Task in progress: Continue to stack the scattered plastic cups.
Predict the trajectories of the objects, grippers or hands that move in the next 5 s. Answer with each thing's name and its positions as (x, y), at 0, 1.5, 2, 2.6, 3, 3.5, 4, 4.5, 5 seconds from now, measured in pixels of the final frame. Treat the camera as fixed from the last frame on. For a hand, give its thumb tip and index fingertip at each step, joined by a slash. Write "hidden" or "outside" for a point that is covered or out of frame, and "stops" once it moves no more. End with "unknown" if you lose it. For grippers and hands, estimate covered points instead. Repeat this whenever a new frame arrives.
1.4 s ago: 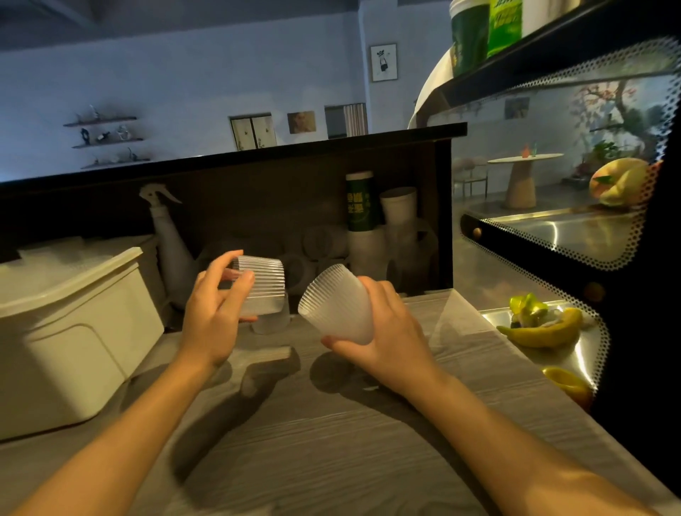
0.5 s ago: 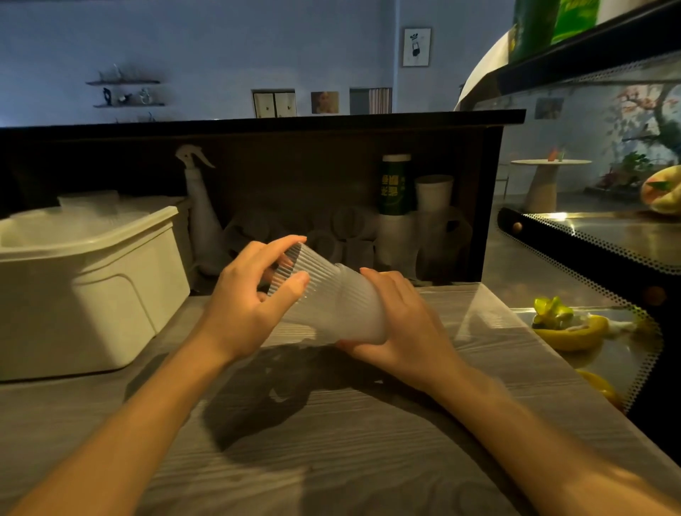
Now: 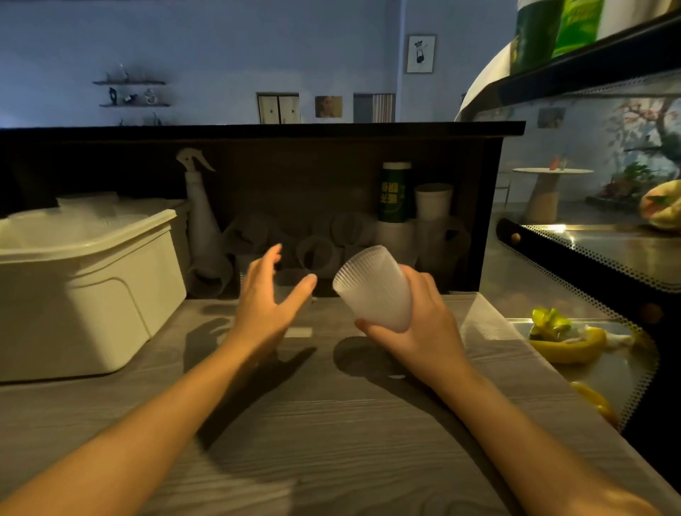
stack of ribbed plastic cups: (376, 289) (352, 302) (376, 277) (416, 274) (409, 274) (395, 281) (368, 296) (353, 305) (408, 286)
clear ribbed plastic cup: (291, 289) (314, 266) hidden hidden hidden hidden hidden hidden hidden
clear ribbed plastic cup: hidden hidden hidden (337, 276) (335, 277) (308, 269) (303, 263) (311, 268) hidden
left hand: (314, 275)/(280, 242) (322, 259)/(309, 244) (333, 272)/(326, 247) (364, 273)/(312, 259) (348, 272)/(319, 258) (305, 258)/(301, 251) (300, 250)/(296, 241) (324, 268)/(294, 228) (338, 274)/(327, 244)
right hand: (356, 324)/(392, 264) (333, 340)/(366, 269) (355, 315)/(393, 253) (393, 298)/(437, 260) (388, 300)/(430, 258) (376, 313)/(414, 263) (355, 337)/(384, 272) (333, 344)/(364, 275) (385, 291)/(417, 263)

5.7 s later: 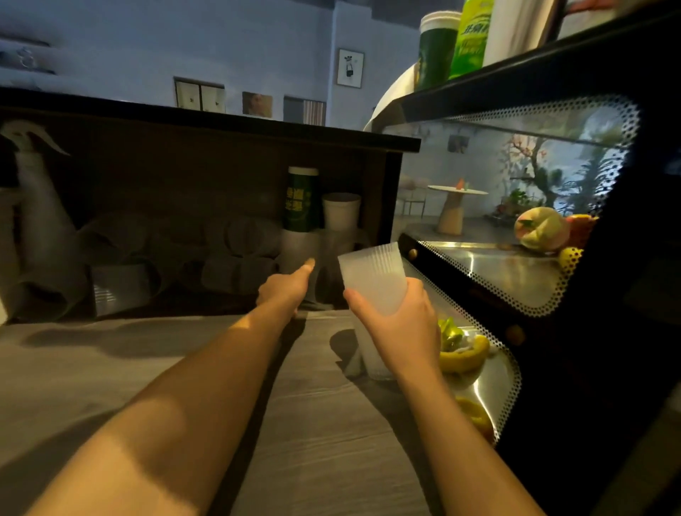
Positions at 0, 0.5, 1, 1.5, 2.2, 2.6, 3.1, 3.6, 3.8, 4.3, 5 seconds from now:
stack of ribbed plastic cups: (377, 298) (375, 297) (308, 306) (282, 332) (254, 324) (250, 320) (259, 311) (260, 313) (254, 318) (240, 349) (225, 354)
clear ribbed plastic cup: (319, 287) (306, 281) (227, 289) (225, 314) hidden hidden hidden hidden hidden hidden hidden
clear ribbed plastic cup: (120, 288) (120, 288) (120, 288) (120, 288) (120, 288) (120, 288) (141, 286) (136, 300) (145, 306) (141, 350) hidden
left hand: (310, 258)/(286, 286) (305, 271)/(279, 277) (209, 262)/(218, 259) (222, 282)/(231, 262) (199, 259)/(244, 250) (135, 293)/(104, 257) (154, 303)/(116, 265) (117, 278)/(114, 278) (111, 283)/(115, 269) (129, 314)/(146, 283) (153, 353)/(183, 268)
right hand: (350, 290)/(392, 283) (347, 291)/(392, 283) (289, 342)/(328, 292) (263, 370)/(287, 300) (240, 373)/(276, 298) (232, 366)/(272, 297) (240, 354)/(281, 296) (238, 357)/(282, 295) (233, 362)/(277, 296) (218, 402)/(243, 315) (210, 405)/(236, 314)

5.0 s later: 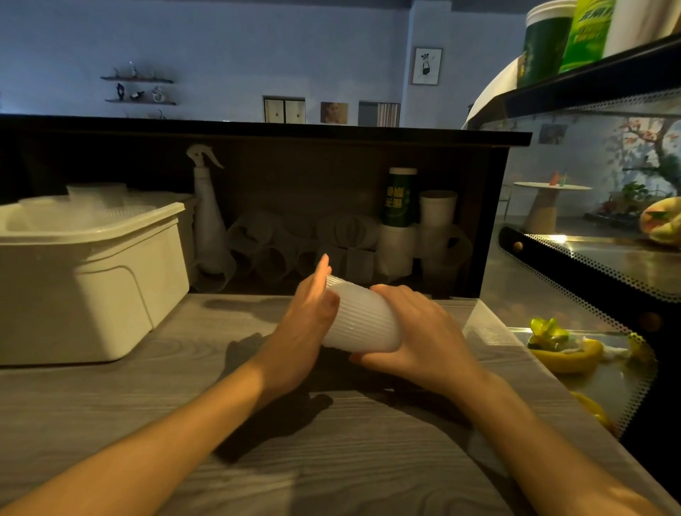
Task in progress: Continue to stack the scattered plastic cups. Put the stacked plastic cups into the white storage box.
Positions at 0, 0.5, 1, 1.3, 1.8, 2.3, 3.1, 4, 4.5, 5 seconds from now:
stack of ribbed plastic cups: (362, 318) (391, 289) (427, 278) (421, 273) (427, 270) (401, 275) (378, 279) (235, 177) outside outside
left hand: (333, 303)/(323, 251) (275, 272)/(289, 271) (323, 281)/(311, 253) (353, 249)/(336, 252) (362, 239)/(351, 230) (318, 212)/(322, 206) (338, 254)/(324, 219) (182, 129)/(211, 132) outside outside
right hand: (350, 357)/(365, 289) (373, 315)/(403, 268) (404, 294)/(443, 266) (399, 291)/(440, 262) (404, 288)/(446, 263) (382, 305)/(421, 264) (358, 315)/(397, 269) (209, 201)/(249, 156) outside/(21, 68) outside/(26, 152)

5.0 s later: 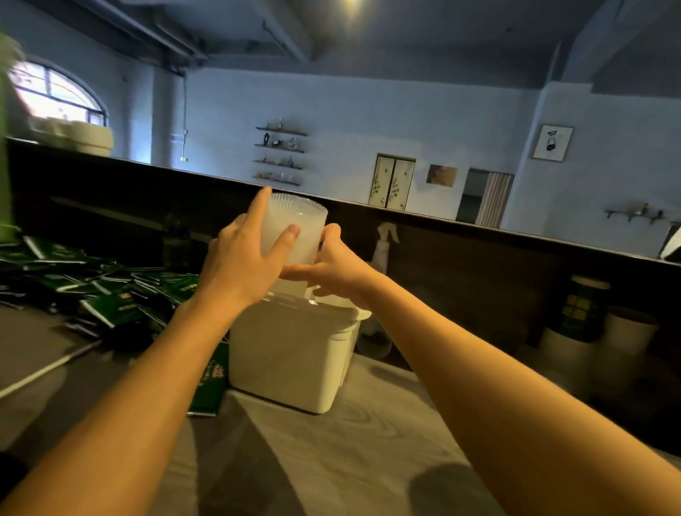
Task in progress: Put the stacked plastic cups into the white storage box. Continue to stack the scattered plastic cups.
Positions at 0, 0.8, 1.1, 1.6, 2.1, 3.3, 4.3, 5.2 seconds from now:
stack of ribbed plastic cups: (291, 236) (278, 275) (288, 272) hidden hidden hidden hidden hidden
clear ribbed plastic cup: (570, 398) (570, 398) (570, 398) (570, 398) (533, 393) (536, 391) (608, 463) outside
clear ribbed plastic cup: (373, 338) (373, 338) (373, 338) (373, 338) (373, 338) (415, 352) (572, 434) hidden
left hand: (294, 226)/(266, 185) (273, 269)/(248, 264) (275, 264)/(252, 256) (442, 303)/(435, 298) (423, 376)/(412, 350) (428, 364)/(407, 329) (604, 464)/(537, 367) (629, 459)/(588, 400)
right hand: (279, 272)/(311, 233) (292, 305)/(292, 291) (290, 300)/(295, 293) (473, 284)/(475, 280) (529, 421)/(548, 366) (526, 411)/(563, 368) (571, 486)/(596, 421) (659, 465)/outside

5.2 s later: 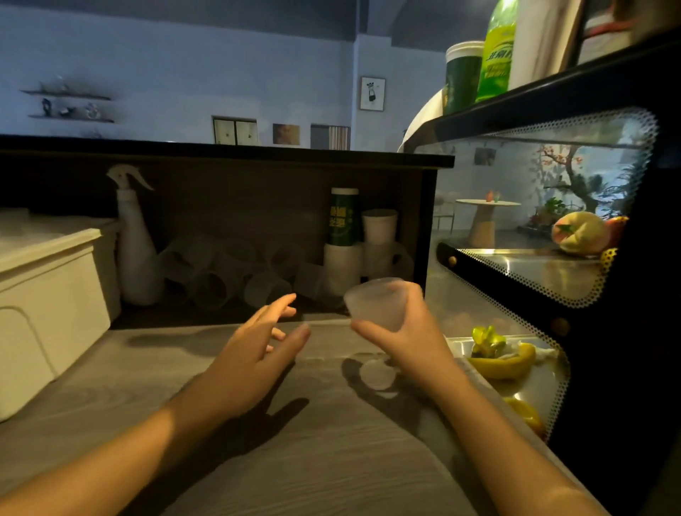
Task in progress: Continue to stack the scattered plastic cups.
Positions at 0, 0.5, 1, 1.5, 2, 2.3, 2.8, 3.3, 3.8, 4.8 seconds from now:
clear ribbed plastic cup: (378, 306) (438, 309) (439, 306) (436, 308) (422, 310) (396, 316) (361, 339) (385, 306) (430, 301) (394, 308)
clear ribbed plastic cup: (388, 263) (388, 263) (392, 254) (383, 273) (337, 293) (320, 312) (338, 322) hidden hidden hidden
left hand: (312, 326)/(303, 289) (383, 247)/(365, 257) (405, 251)/(380, 242) (392, 269)/(364, 260) (343, 282)/(318, 258) (317, 290)/(308, 288) (353, 310)/(348, 290) (354, 283)/(355, 265) (355, 271)/(348, 267) (344, 266)/(331, 255)
right hand: (350, 321)/(384, 282) (408, 304)/(449, 300) (409, 301)/(451, 297) (406, 303)/(448, 300) (391, 310)/(437, 301) (369, 331)/(405, 297) (343, 364)/(356, 301) (360, 333)/(391, 291) (400, 310)/(441, 298) (368, 328)/(406, 292)

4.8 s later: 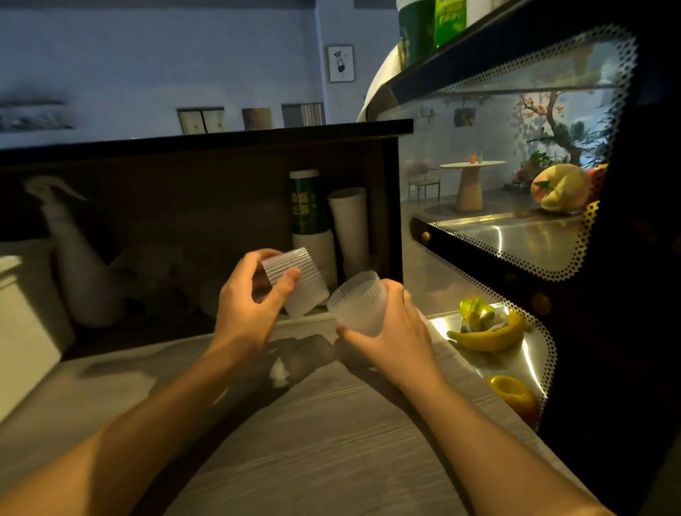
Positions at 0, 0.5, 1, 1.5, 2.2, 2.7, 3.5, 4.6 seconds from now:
clear ribbed plastic cup: (359, 304) (299, 345) (390, 297) (394, 296) (355, 309) (334, 322) (414, 291) (390, 293)
clear ribbed plastic cup: hidden (306, 287) (306, 287) (320, 289) (281, 297) (311, 304) hidden hidden
clear ribbed plastic cup: (362, 266) (362, 266) (362, 266) (362, 266) (362, 266) (362, 266) (362, 266) (302, 276)
left hand: (295, 265)/(283, 252) (293, 333)/(289, 280) (307, 306)/(293, 257) (328, 306)/(314, 266) (280, 287)/(283, 283) (314, 307)/(303, 273) (340, 278)/(327, 271) (302, 269)/(279, 245)
right hand: (336, 328)/(376, 280) (283, 383)/(295, 307) (359, 302)/(404, 285) (366, 296)/(408, 290) (333, 330)/(375, 285) (310, 350)/(339, 286) (383, 288)/(430, 285) (360, 301)/(411, 284)

